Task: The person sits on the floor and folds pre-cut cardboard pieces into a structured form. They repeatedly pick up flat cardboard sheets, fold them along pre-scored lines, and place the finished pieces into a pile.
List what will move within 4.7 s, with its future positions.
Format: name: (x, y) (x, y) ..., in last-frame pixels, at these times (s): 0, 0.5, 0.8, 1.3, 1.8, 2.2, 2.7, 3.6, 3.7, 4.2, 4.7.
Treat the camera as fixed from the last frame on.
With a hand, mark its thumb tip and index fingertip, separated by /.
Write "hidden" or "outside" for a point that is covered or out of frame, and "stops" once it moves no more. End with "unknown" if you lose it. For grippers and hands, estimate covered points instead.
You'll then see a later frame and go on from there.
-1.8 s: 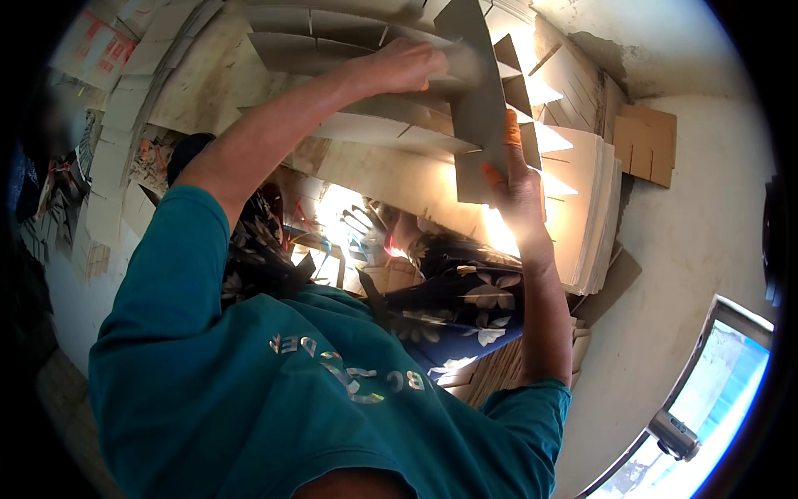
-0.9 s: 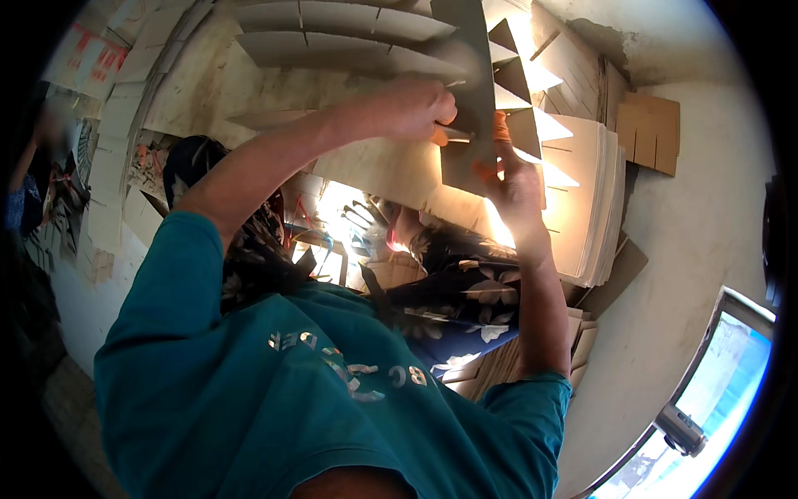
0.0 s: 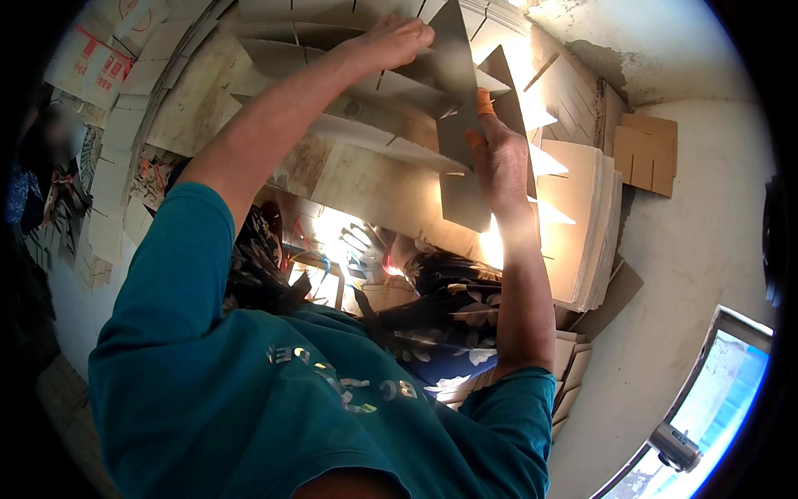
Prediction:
cardboard divider grid: (399, 94) (397, 97) (398, 97) (403, 126) (403, 126) (403, 126) (403, 126) (353, 72) (350, 72) (341, 71) (351, 88)
short slotted cardboard strip: (459, 115) (458, 117) (453, 117) (453, 141) stops
short slotted cardboard strip: hidden hidden hidden (561, 211) (560, 208) (566, 221) (589, 228) (422, 79) (418, 75) (405, 80) (404, 89)
left hand: (405, 45)/(417, 44) (403, 44)/(415, 41) (400, 50)/(414, 47) (406, 56)/(428, 19) outside/(549, 493) outside (409, 327)/(496, 299) (367, 138)/(366, 139) (368, 136)/(366, 139) (373, 122)/(370, 117) (328, 77)/(327, 76)
right hand: (475, 139)/(480, 98) (472, 140)/(477, 97) (473, 140)/(468, 103) (548, 155)/(561, 136) (579, 246)/(588, 245) (588, 250)/(593, 251) (600, 268)/(600, 277) (476, 132)/(486, 115) (473, 126)/(480, 114) (461, 125)/(467, 99) (462, 133)/(470, 120)

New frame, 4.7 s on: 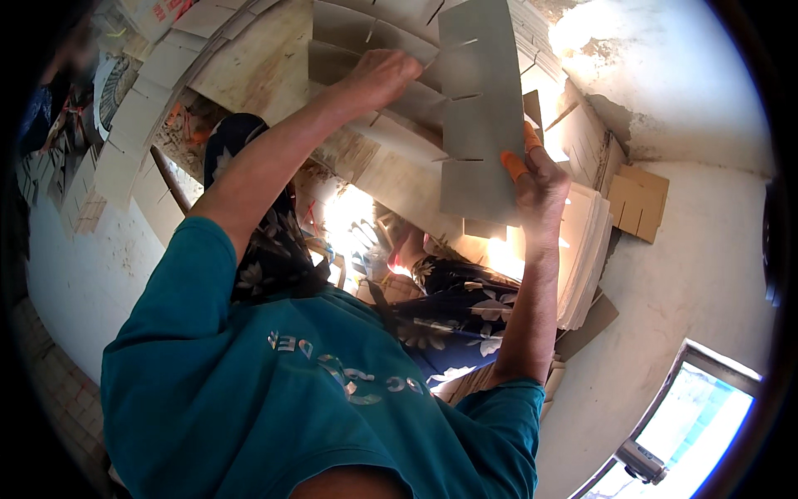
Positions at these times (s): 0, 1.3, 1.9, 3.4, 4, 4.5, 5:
cardboard divider grid: (421, 94) (455, 125) (455, 125) (372, 69) (360, 48) (445, 93) (434, 99)
short slotted cardboard strip: (481, 110) (421, 184) stops
short slotted cardboard strip: (567, 243) (567, 243) (631, 250) (420, 66) (416, 63) (397, 71) (393, 79)
left hand: (397, 77)/(399, 76) (366, 82)/(376, 50) (353, 85)/(369, 55) (371, 105)/(371, 99) (372, 102)/(372, 99) (372, 106)/(374, 102) (368, 116)/(372, 112)
right hand: (510, 156)/(517, 147) (549, 276)/(580, 277) (615, 270)/(621, 275) (447, 75)/(458, 45) (435, 68)/(448, 49) (414, 83)/(415, 54) (404, 104)/(413, 66)

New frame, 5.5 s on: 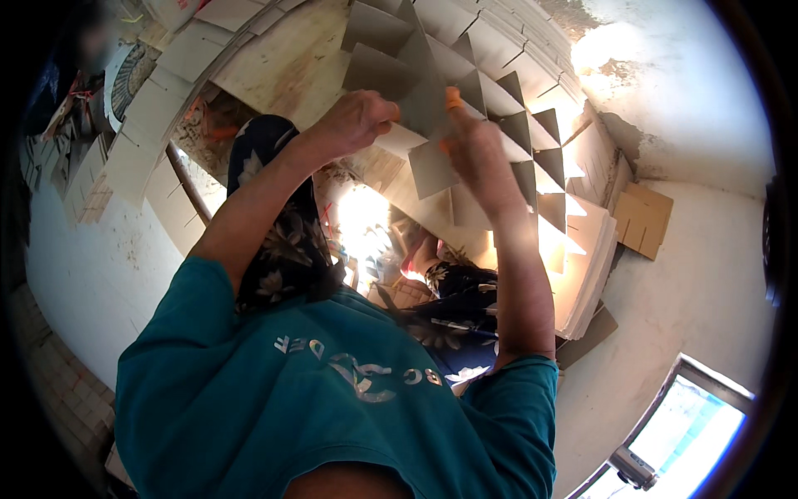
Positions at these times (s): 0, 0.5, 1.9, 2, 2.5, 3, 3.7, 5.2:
cardboard divider grid: (461, 125) (455, 112) (556, 387) (539, 411) hidden hidden hidden hidden
bundle of long slotted cardboard strips: hidden hidden hidden hidden hidden (183, 206) (199, 192) (205, 175)
left hand: (387, 129)/(389, 119) (384, 132)/(397, 110) (478, 225)/(537, 229) (441, 200)/(493, 196) (183, 183)/(159, 168) (207, 263)/(192, 272) (233, 251)/(215, 256) (242, 237)/(237, 231)
right hand: (449, 142)/(448, 106) (447, 135)/(476, 105) (541, 426)/(561, 412) (521, 448)/(536, 441) (553, 351)/(565, 348) (549, 227)/(569, 207) (576, 220)/(584, 208) (574, 244)/(577, 233)

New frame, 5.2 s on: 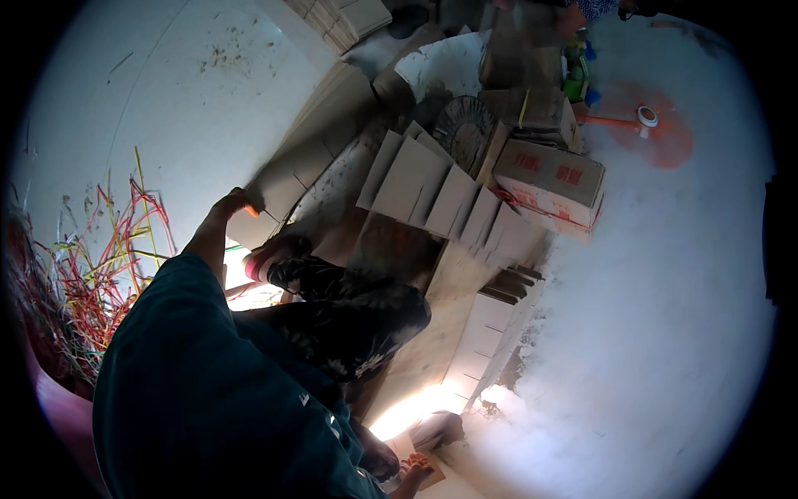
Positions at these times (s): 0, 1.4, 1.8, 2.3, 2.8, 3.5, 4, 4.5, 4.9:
bundle of long slotted cardboard strips: (305, 147) (442, 108) (490, 388) (447, 408) (456, 368) (455, 356) (462, 360) (478, 361) (478, 361)
left hand: (252, 215)/(252, 201) (184, 235)/(203, 130) (429, 354)/(462, 315) (450, 343)/(472, 330) (443, 362)/(478, 344) (326, 275)/(345, 244) (274, 241)/(280, 217) (282, 156)/(287, 126) (277, 176)/(277, 137)
right hand: (410, 457)/(415, 454) (415, 345)/(451, 307) (458, 404)/(466, 377) (435, 403)/(430, 396) (463, 380)/(458, 368) (459, 344)/(452, 337) (448, 347)/(446, 345) (466, 306)/(479, 304) (457, 186)/(480, 176)

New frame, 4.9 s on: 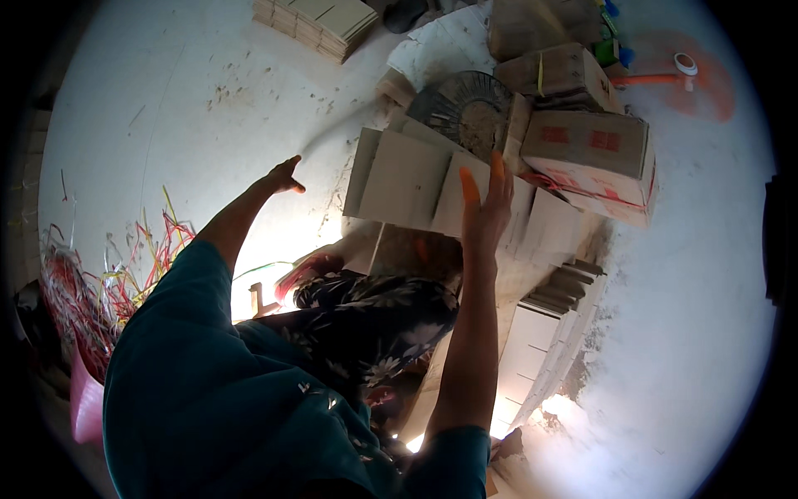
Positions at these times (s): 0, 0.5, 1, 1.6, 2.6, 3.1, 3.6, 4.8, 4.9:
bundle of short slotted cardboard strips: (397, 87) (397, 87) (397, 87) (397, 87) (398, 92) (404, 97) (389, 92) (329, 133) (328, 133)
left hand: (302, 193)/(298, 155) (280, 207)/(274, 172) (350, 119)/(348, 95) (378, 81)/(370, 79) (374, 78)/(373, 89) (381, 85)/(383, 86) (369, 99)/(369, 102) (273, 194)/(266, 148) (275, 194)/(269, 147)
right hand: (467, 176)/(494, 159) (422, 119)/(470, 85) (423, 129)/(445, 99) (427, 129)/(447, 110) (416, 129)/(443, 115) (417, 129)/(444, 117) (419, 128)/(443, 117) (422, 126)/(446, 107) (423, 126)/(446, 106)

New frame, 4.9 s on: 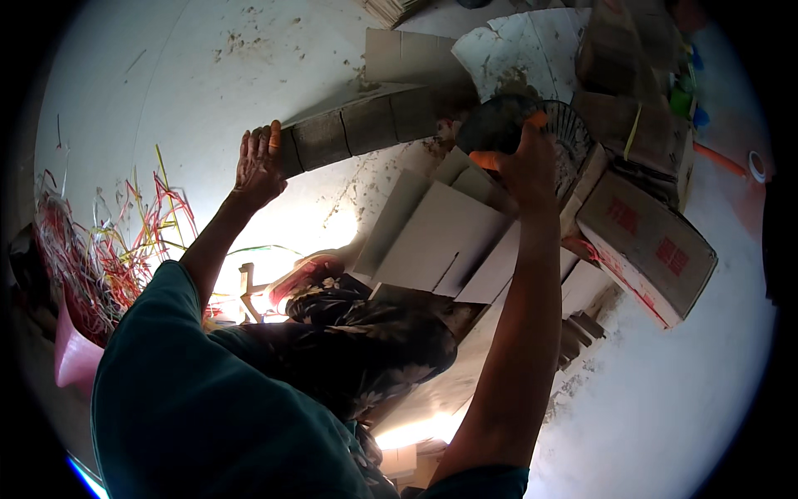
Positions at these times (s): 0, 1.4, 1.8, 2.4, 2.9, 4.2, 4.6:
bundle of short slotted cardboard strips: (355, 127) (359, 123) outside (409, 493) (397, 471) (403, 486) (403, 486)
short slotted cardboard strip: hidden hidden hidden hidden hidden (415, 471) (443, 463)
left hand: (279, 175)/(279, 122) (168, 249)/(201, 160) (407, 462)/(436, 441) (377, 392)/(420, 397) (375, 382)/(416, 393) (448, 412)/(460, 416) (473, 412)/(483, 420)
right hand: (479, 153)/(515, 133) (324, 444)/(449, 395) (405, 497)/(441, 473) (384, 483)/(394, 477) (378, 455)/(383, 468) (404, 474)/(408, 478) (434, 469)/(438, 473)

